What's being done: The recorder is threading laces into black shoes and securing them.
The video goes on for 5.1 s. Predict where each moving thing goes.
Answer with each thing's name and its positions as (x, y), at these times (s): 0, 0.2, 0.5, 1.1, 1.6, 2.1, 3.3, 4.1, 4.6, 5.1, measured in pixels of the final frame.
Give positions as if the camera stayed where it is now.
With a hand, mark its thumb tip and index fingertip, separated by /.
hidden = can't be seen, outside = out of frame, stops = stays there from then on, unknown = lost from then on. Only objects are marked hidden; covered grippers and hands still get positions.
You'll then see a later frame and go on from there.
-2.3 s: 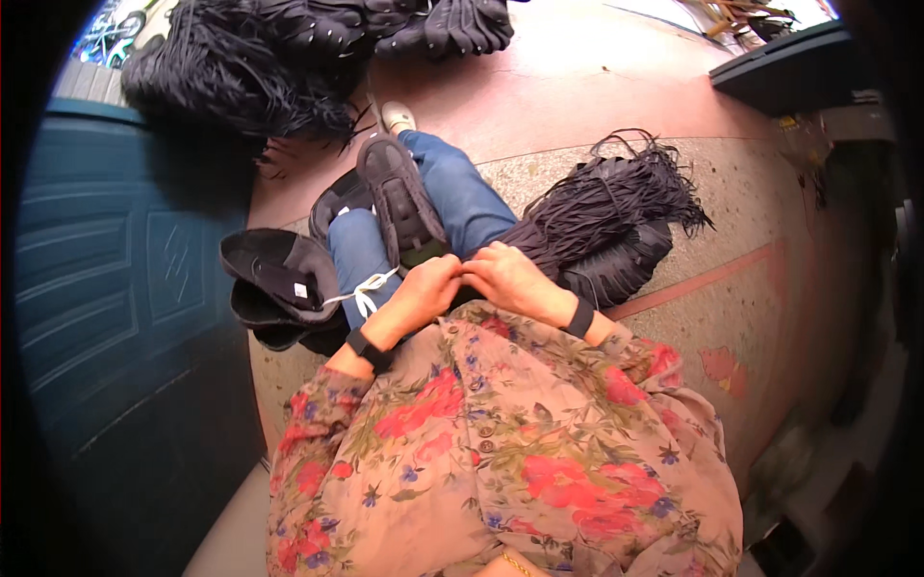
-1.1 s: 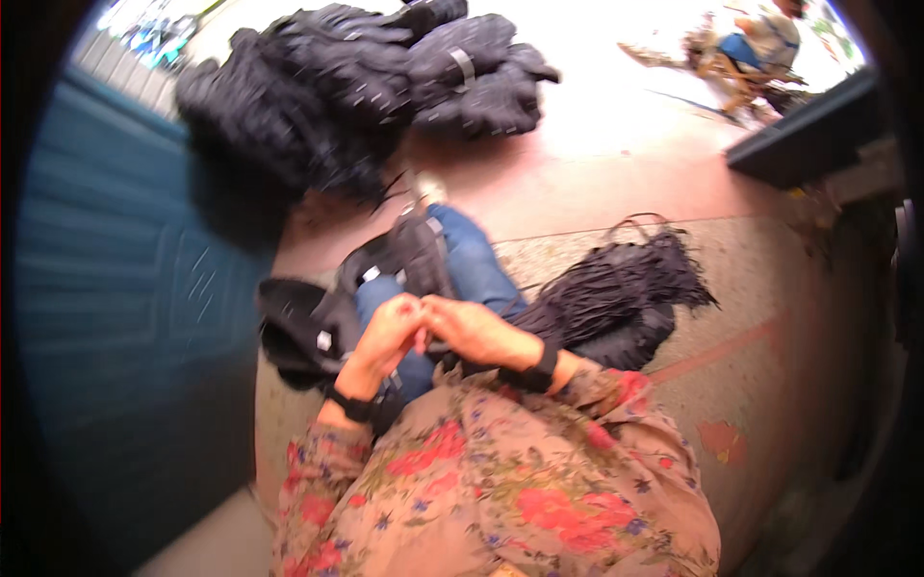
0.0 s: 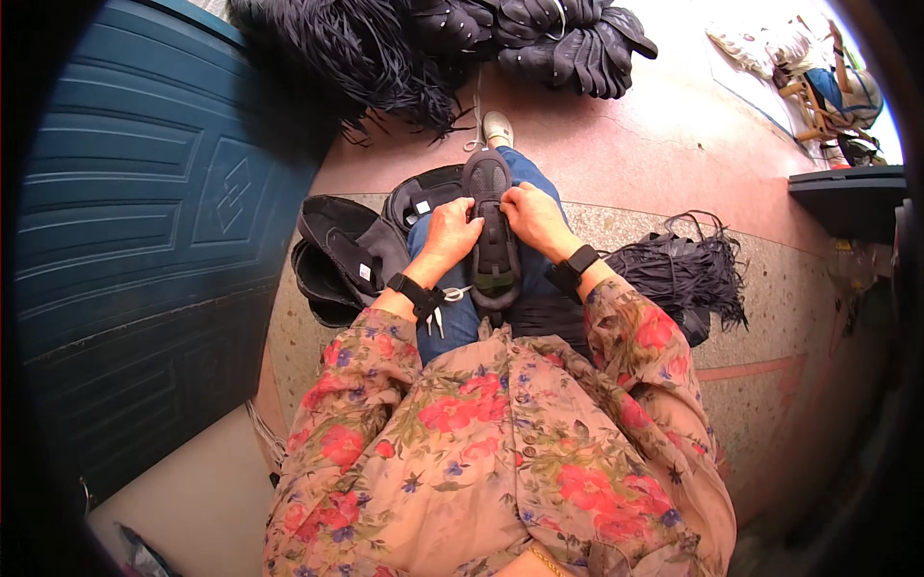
black shoelace: (489, 205) (487, 205) (485, 206) (484, 205) (484, 204) (482, 205) (517, 259) (519, 206) (506, 212) (501, 207)
right hand: (507, 205)/(508, 203) (504, 206)/(507, 204) (498, 207)/(496, 209) (496, 210)/(496, 211) (496, 210)/(496, 203) (495, 200)/(488, 193) (863, 289)/(865, 275) (542, 247)/(546, 241) (523, 214)/(525, 218) (514, 201)/(516, 204)

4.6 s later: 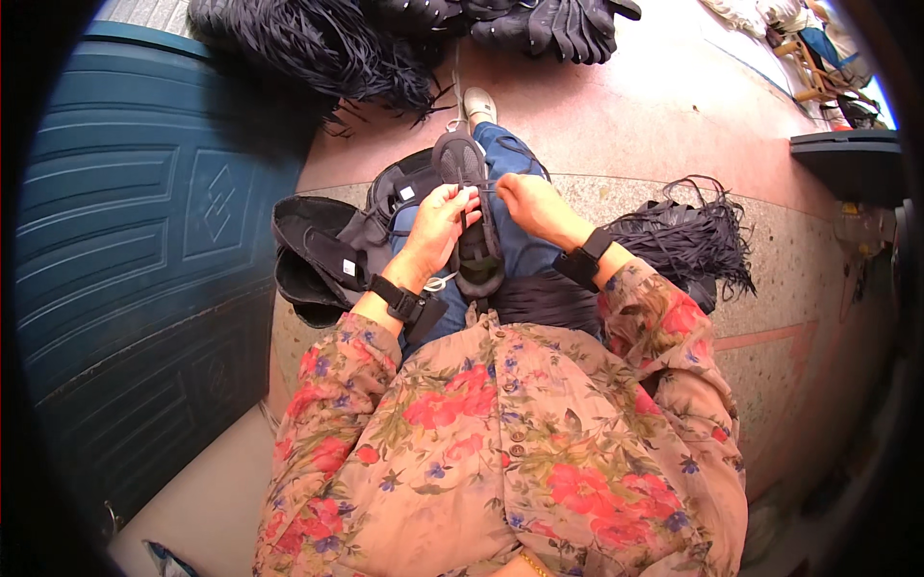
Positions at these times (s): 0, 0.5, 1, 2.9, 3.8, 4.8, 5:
black shoelace: (484, 189) (478, 184) (479, 189) (521, 195) (540, 213) (460, 180) (462, 181)
left hand: (465, 190)/(472, 189) (465, 191)/(475, 189) (469, 195)/(477, 192) (429, 221)/(422, 186) (472, 171)/(465, 174) (449, 190)/(445, 190) (449, 186)/(445, 190)
right hand: (501, 190)/(504, 193) (492, 176)/(496, 180) (491, 183)/(494, 184) (842, 332)/(842, 335) (576, 327)/(580, 322) (465, 174)/(479, 176) (466, 175)/(482, 178)

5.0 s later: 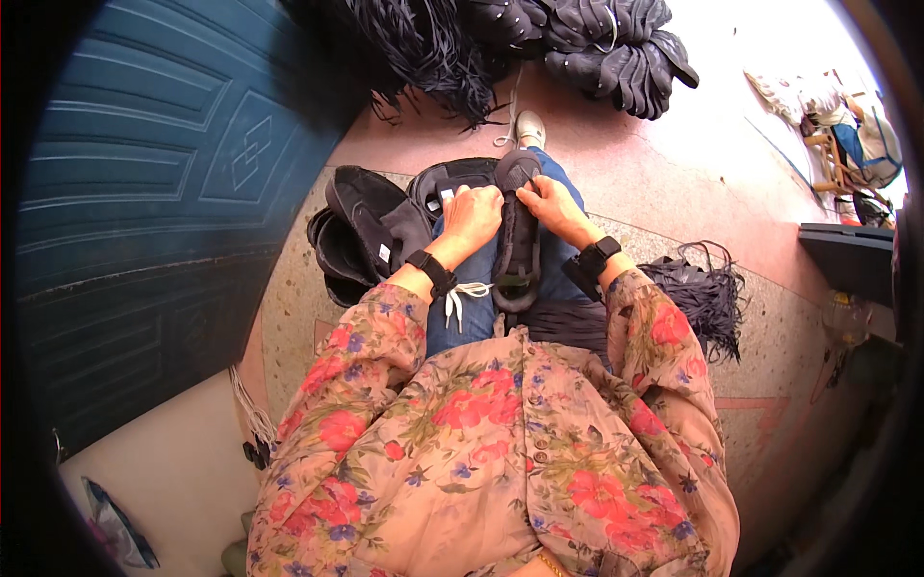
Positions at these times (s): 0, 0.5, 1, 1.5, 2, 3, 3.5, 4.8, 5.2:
black shoelace: (513, 198) (521, 202) (519, 216) (506, 211) (508, 211) (548, 219) (551, 222) (556, 227) (627, 208)
left hand: (499, 199)/(493, 201) (505, 196)/(498, 198) (511, 213)/(496, 207) (497, 217)/(487, 205) (490, 216)/(489, 205) (505, 214)/(505, 195) (547, 304)/(536, 298) (499, 206)/(499, 196) (491, 190)/(502, 181)
right hand: (518, 192)/(531, 200) (538, 194)/(535, 213) (530, 214)/(516, 225) (506, 217)/(515, 211) (516, 215)/(522, 211) (532, 248)/(542, 251) (568, 236)/(563, 256) (628, 238)/(607, 234) unknown

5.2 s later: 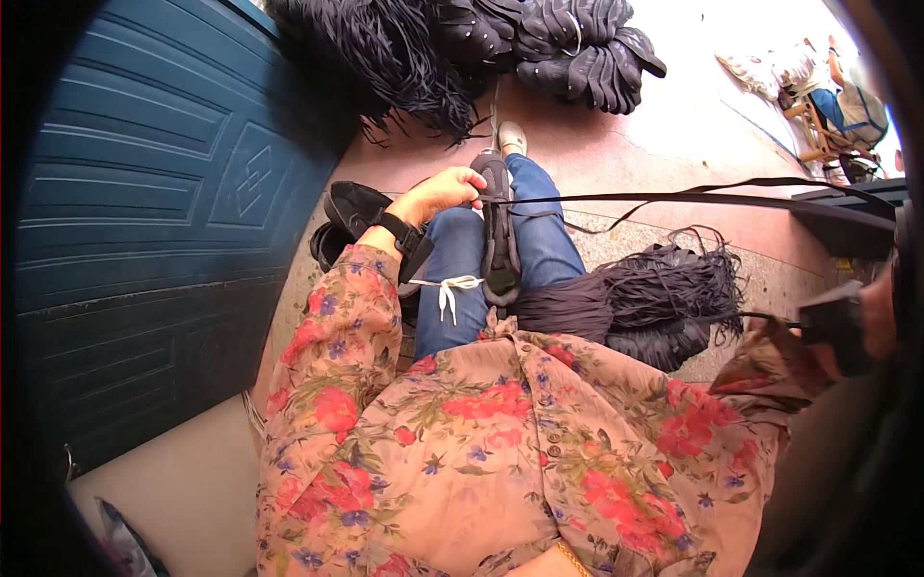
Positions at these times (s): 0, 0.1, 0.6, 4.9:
black shoelace: (606, 198) (609, 202) (627, 193) hidden

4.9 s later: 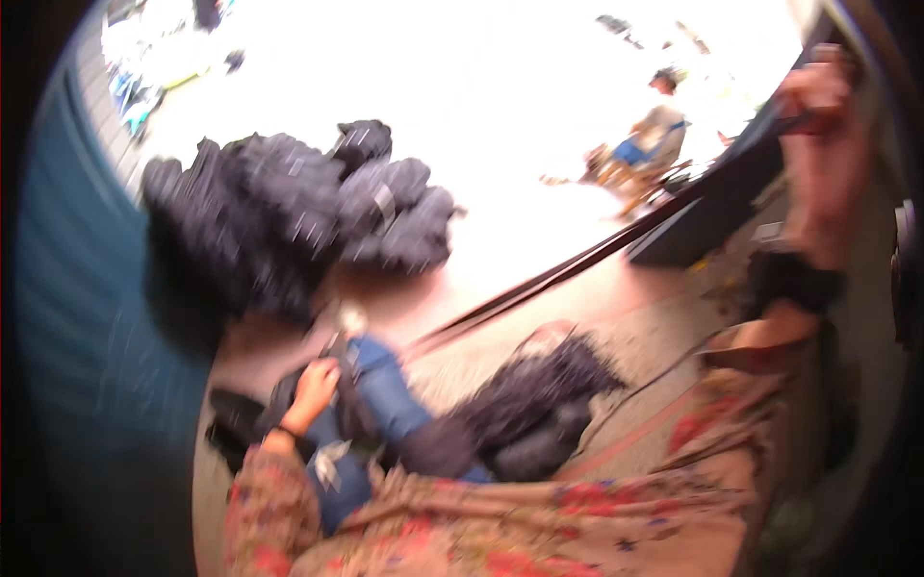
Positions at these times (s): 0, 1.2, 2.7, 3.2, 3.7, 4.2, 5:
black shoelace: hidden (346, 380) (346, 379) (368, 383) (357, 417) (394, 380) (361, 389)
left hand: (345, 375)/(343, 364) (313, 376)/(316, 393) (325, 394)/(329, 397) (366, 389)/(363, 389) (356, 422)/(354, 428) (331, 408)/(336, 416) (363, 378)/(355, 381)

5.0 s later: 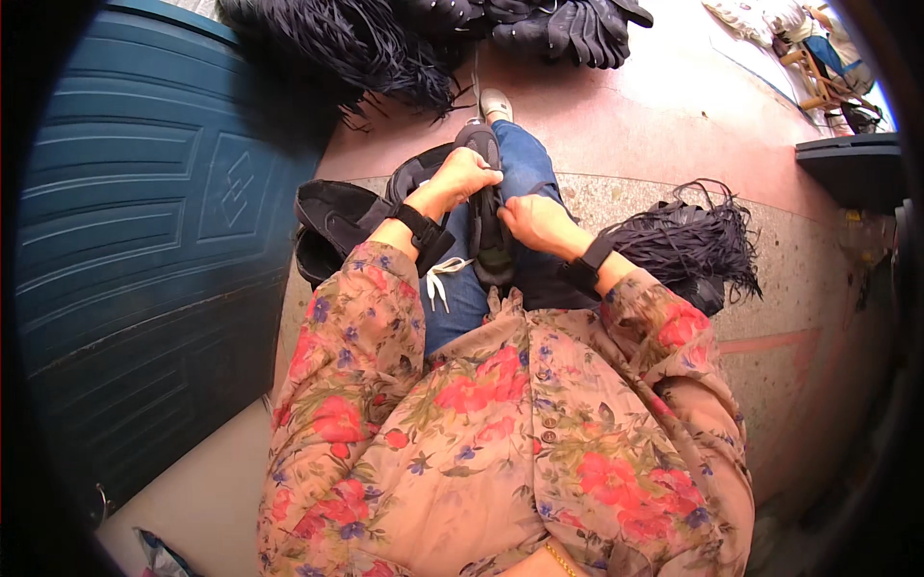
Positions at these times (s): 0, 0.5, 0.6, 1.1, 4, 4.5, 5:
black shoelace: (497, 193) (481, 187) (480, 184) (480, 187) (492, 186) (488, 203) (489, 194)
left hand: (502, 179)/(490, 182) (459, 190)/(459, 190) (461, 191)/(459, 190) (465, 184)/(458, 185) (195, 164)/(192, 187) (300, 152)/(315, 168) (477, 214)/(472, 204)
right hand: (501, 213)/(514, 221) (512, 189)/(510, 197) (496, 199)/(492, 208) (490, 205)/(484, 196) unknown

